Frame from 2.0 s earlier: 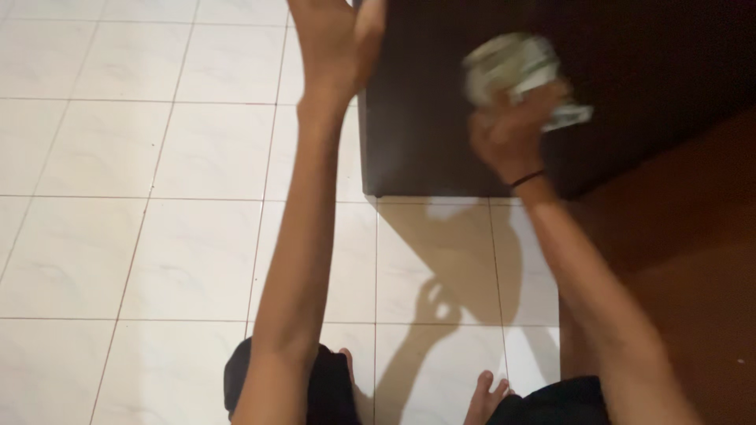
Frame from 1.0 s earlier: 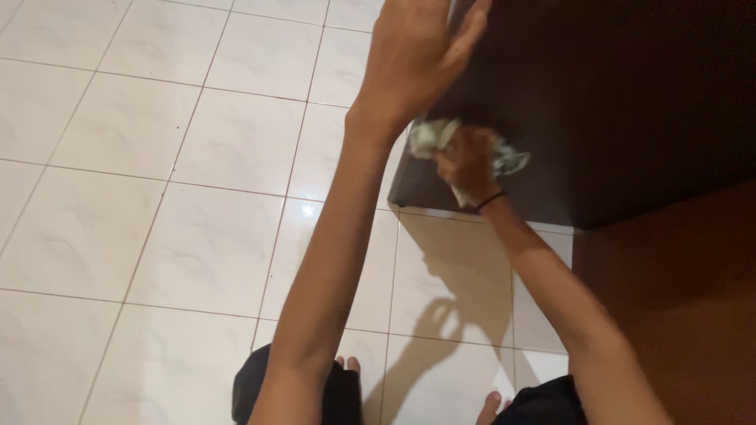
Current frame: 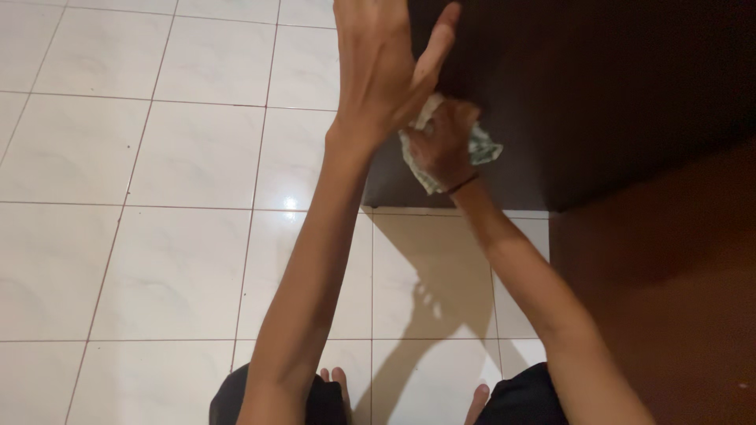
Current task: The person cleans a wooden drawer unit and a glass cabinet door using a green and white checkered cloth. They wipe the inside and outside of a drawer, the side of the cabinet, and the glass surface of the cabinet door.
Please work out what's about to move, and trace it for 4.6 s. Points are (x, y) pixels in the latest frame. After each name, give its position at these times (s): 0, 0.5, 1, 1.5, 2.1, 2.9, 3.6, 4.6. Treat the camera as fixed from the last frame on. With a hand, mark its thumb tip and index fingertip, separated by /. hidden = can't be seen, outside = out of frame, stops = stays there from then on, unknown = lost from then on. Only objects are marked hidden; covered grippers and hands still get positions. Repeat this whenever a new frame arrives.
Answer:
green and white checkered cloth: (446, 139) (443, 168) (659, 123) (421, 156) (748, 61) outside outside outside
left hand: (450, 13)/outside (450, 9)/outside (456, 15)/outside outside (450, 25)/outside (427, 44)/outside (440, 27)/outside outside
right hand: (404, 128)/(407, 123) (412, 181)/(411, 177) (663, 97)/(685, 95) (378, 168)/(381, 162) outside outside outside outside

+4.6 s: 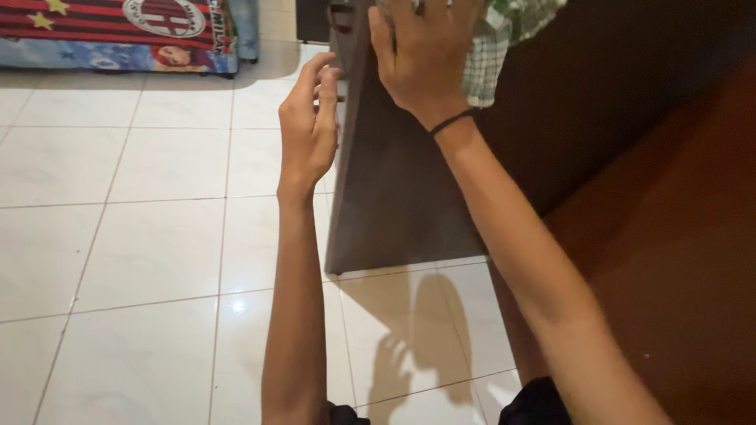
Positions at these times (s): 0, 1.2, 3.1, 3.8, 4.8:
green and white checkered cloth: (496, 35) (467, 101) (391, 264) (376, 211) (516, 201)
left hand: (329, 72)/(331, 54) (302, 89)/(297, 113) (350, 143)/(341, 150) (345, 134)/(346, 134) (327, 99)/(318, 104)
right hand: (378, 22)/outside (412, 130)/(407, 128) (378, 280)/(360, 267) (356, 239)/(351, 224) (500, 205)/(527, 189)

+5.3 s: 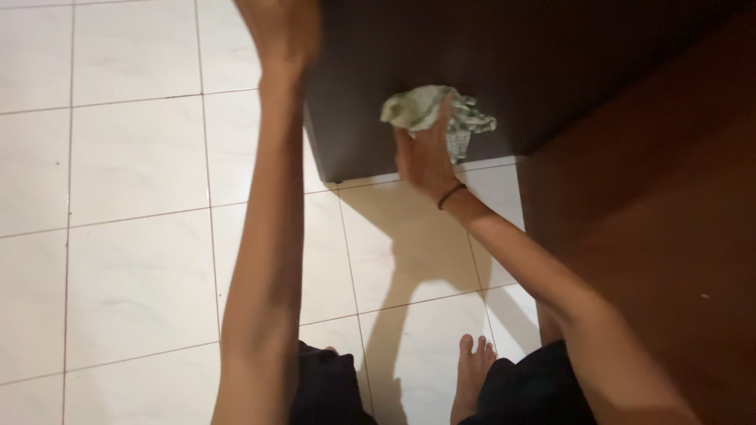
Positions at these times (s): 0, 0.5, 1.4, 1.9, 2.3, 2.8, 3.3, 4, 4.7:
green and white checkered cloth: (437, 116) (359, 154) (393, 144) (440, 98) (419, 154) (417, 161) (534, 73) (524, 130) (370, 175)
right hand: (403, 148)/(404, 112) (340, 179)/(323, 157) (380, 168)/(371, 156) (406, 124)/(400, 103) (402, 183)/(396, 172) (404, 193)/(399, 187) (502, 108)/(505, 97) (548, 117)/(548, 117) (387, 163)/(388, 164)

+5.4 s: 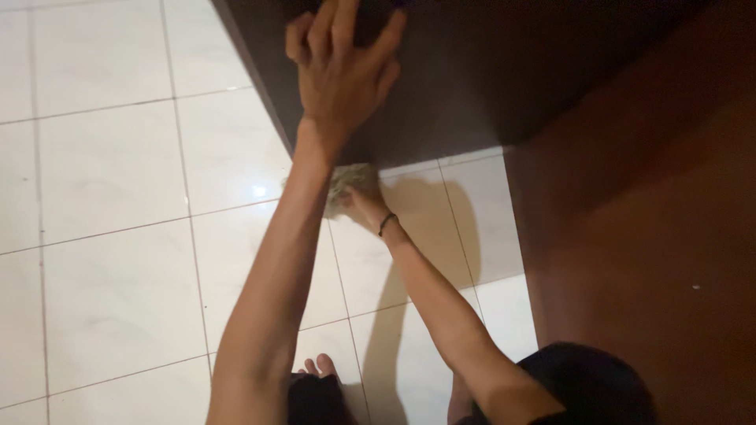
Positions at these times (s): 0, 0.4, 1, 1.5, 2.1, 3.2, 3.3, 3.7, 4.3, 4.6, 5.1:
green and white checkered cloth: (340, 185) (468, 88) outside outside outside outside outside outside outside outside outside
left hand: (380, 56)/(398, 20) (334, 1)/outside unknown
right hand: (358, 175)/(356, 177) (507, 77)/(548, 54) outside outside outside outside outside outside outside outside outside

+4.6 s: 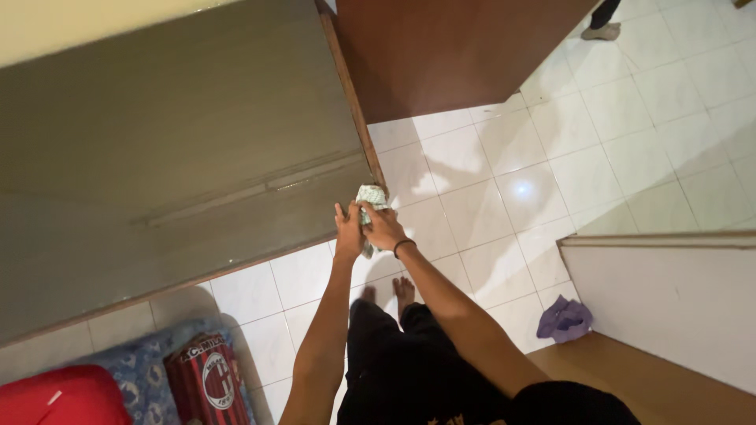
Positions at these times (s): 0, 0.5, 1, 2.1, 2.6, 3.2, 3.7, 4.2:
green and white checkered cloth: (372, 210) (384, 205) (376, 220) (375, 285) (368, 310) (373, 288) (388, 245) (388, 162)
left hand: (362, 225)/(358, 201) (370, 222)/(370, 198) (368, 242)/(365, 228) (364, 303)/(358, 290) (358, 322)/(351, 309) (361, 303)/(357, 292) (372, 261)/(371, 248) (386, 191)/(380, 172)
right hand: (366, 228)/(364, 200) (462, 345)/(467, 336) outside outside outside (585, 418)/(601, 411) (405, 263)/(415, 239) (390, 173)/(397, 150)

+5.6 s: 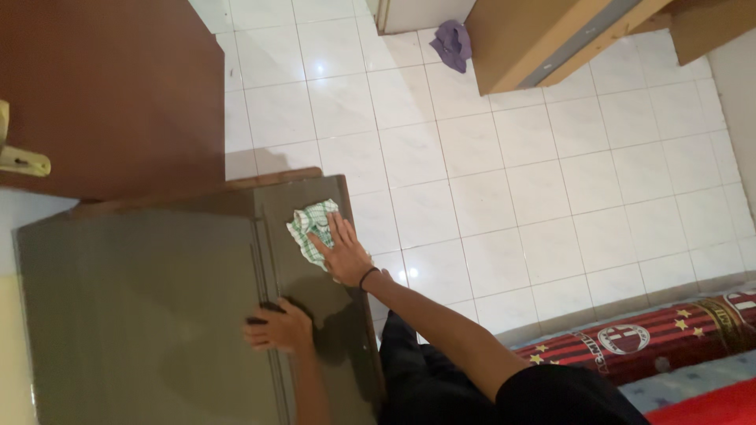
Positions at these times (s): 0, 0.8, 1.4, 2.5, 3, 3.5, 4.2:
green and white checkered cloth: (317, 231) (358, 366) (308, 316) (251, 323) (151, 416) outside outside
left hand: (278, 300)/(250, 314) (293, 311)/(248, 311) (270, 375)/(231, 384) (307, 424)/outside outside outside outside
right hand: (324, 264)/(311, 233) (361, 400)/(355, 367) (308, 344)/(298, 313) (259, 346)/(234, 324) outside outside outside

